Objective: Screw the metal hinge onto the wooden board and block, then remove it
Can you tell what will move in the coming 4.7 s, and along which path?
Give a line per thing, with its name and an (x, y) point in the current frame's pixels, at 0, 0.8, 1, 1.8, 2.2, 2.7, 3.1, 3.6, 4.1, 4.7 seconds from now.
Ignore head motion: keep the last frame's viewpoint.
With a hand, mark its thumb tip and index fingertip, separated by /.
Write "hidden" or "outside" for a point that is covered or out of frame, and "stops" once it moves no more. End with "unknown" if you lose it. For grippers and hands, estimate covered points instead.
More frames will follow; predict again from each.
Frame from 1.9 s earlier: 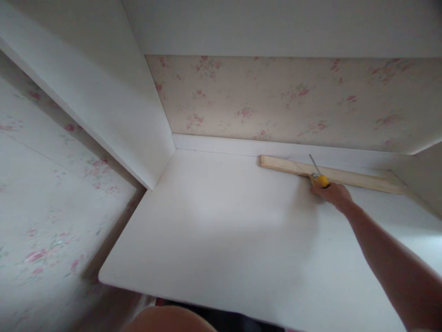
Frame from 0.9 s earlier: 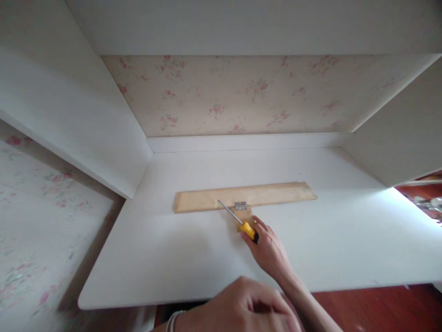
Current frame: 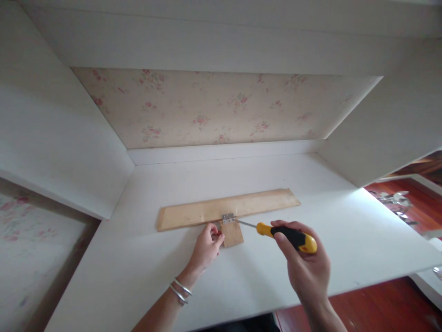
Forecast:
yellow and black screwdriver: (266, 230) (237, 202) (236, 202) (233, 199) (231, 194) (231, 201) stops
right hand: (278, 234)/(286, 226) (243, 179)/(242, 188) (241, 181)/(240, 189) (224, 190)/(229, 190) (226, 196)/(226, 195) (225, 181)/(233, 193) (218, 177)/(224, 182) (232, 202)/(233, 196) (227, 202)/(226, 193) (231, 201)/(233, 196)

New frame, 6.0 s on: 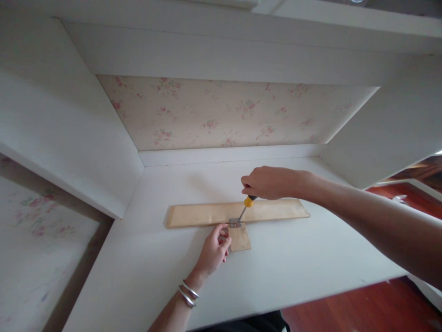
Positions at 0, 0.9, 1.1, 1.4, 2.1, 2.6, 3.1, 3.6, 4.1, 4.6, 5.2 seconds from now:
left hand: (231, 237)/(229, 228) (236, 212)/(240, 200) (251, 196)/(274, 191) (259, 193)/(261, 194) (260, 200)/(268, 189) (260, 200)/(267, 191) (263, 199)/(262, 191) (264, 200)/(262, 187) (265, 204)/(266, 192) (259, 202)/(266, 194) (269, 198)/(262, 187)
right hand: (246, 194)/(248, 190) (253, 196)/(245, 174) (271, 197)/(263, 183) (272, 231)/(265, 233) (273, 239)/(269, 240) stops

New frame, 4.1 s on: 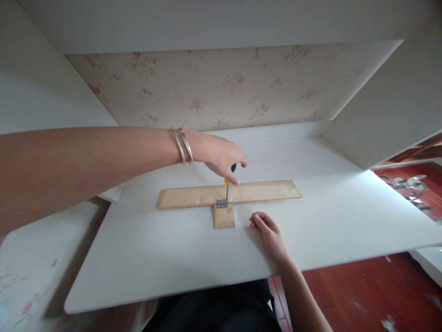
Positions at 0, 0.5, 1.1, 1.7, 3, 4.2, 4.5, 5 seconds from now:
left hand: (236, 181)/(243, 170) (230, 180)/(242, 172) (241, 175)/(239, 166) (234, 179)/(243, 172) (238, 174)/(238, 166) (237, 171)/(237, 165) (234, 175)/(242, 167) (238, 172)/(237, 166)

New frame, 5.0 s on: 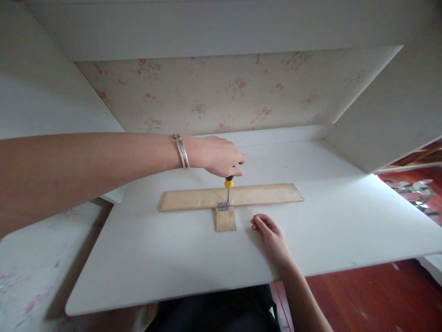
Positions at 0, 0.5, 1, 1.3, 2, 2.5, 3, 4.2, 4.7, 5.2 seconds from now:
yellow and black screwdriver: (229, 184) (228, 182) (228, 181) (228, 181) (232, 180) (227, 179) (229, 177) (226, 181) (212, 168) (152, 197)
left hand: (239, 176)/(238, 169) (241, 172)/(236, 165) (244, 172)/(241, 165) (239, 172)/(238, 164) (242, 172)/(239, 162) (239, 174)/(241, 163) (235, 176)/(243, 165) (237, 162)/(228, 159) (217, 146)/(202, 151) (135, 196)/(131, 211)
right hand: (258, 219)/(254, 221) (258, 219)/(254, 221) (258, 219)/(254, 220) (258, 219)/(254, 220) (259, 219)/(255, 220) (259, 219)/(255, 220) (259, 219)/(255, 220) (243, 216)/(242, 216) (224, 201)/(232, 204) (232, 203)/(228, 204)

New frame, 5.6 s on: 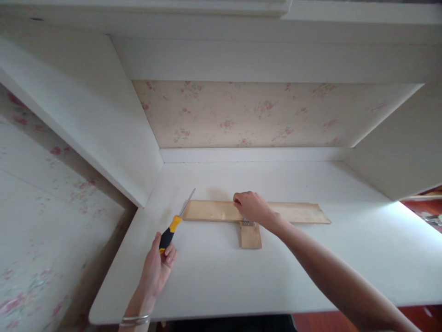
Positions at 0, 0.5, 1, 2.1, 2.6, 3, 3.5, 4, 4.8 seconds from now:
yellow and black screwdriver: (175, 222) (166, 223) (170, 217) (248, 201) (252, 199) (254, 200) (254, 199) (267, 195) (263, 202)
left hand: (163, 234)/(164, 247) (160, 239)/(160, 250) (165, 236)/(163, 239) (249, 180)/(241, 182) (255, 180)/(248, 182) (260, 182)/(252, 185) (260, 182)/(253, 185) (274, 196)/(274, 182) (264, 203)/(271, 199)
right hand: (238, 202)/(236, 205) (195, 192)/(193, 190) (226, 199)/(223, 197) (261, 233)/(257, 226) (263, 231)/(257, 223) stops

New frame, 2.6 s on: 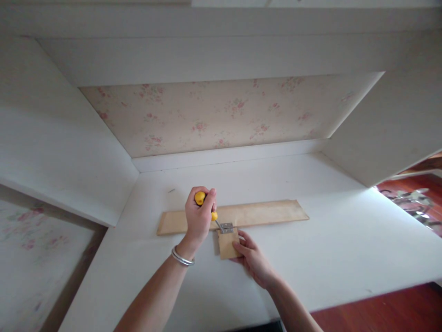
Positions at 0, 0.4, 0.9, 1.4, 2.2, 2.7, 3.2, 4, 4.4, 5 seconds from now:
yellow and black screwdriver: (212, 214) (215, 214) (215, 214) (227, 208) (223, 217) stops
left hand: (215, 192)/(209, 195) (220, 194)/(214, 197) (221, 194)/(215, 197) (234, 208)/(236, 192) (224, 218)/(232, 212) (226, 212)/(228, 208) (233, 208)/(228, 201) (233, 212)/(228, 205) (233, 210)/(231, 203) (229, 214)/(235, 202)
right hand: (235, 241)/(232, 232) (235, 241)/(232, 232) (236, 242)/(232, 232) (237, 241)/(232, 232) (237, 243)/(232, 233) (238, 244)/(232, 233) (237, 244)/(232, 234) (227, 231)/(229, 230) stops

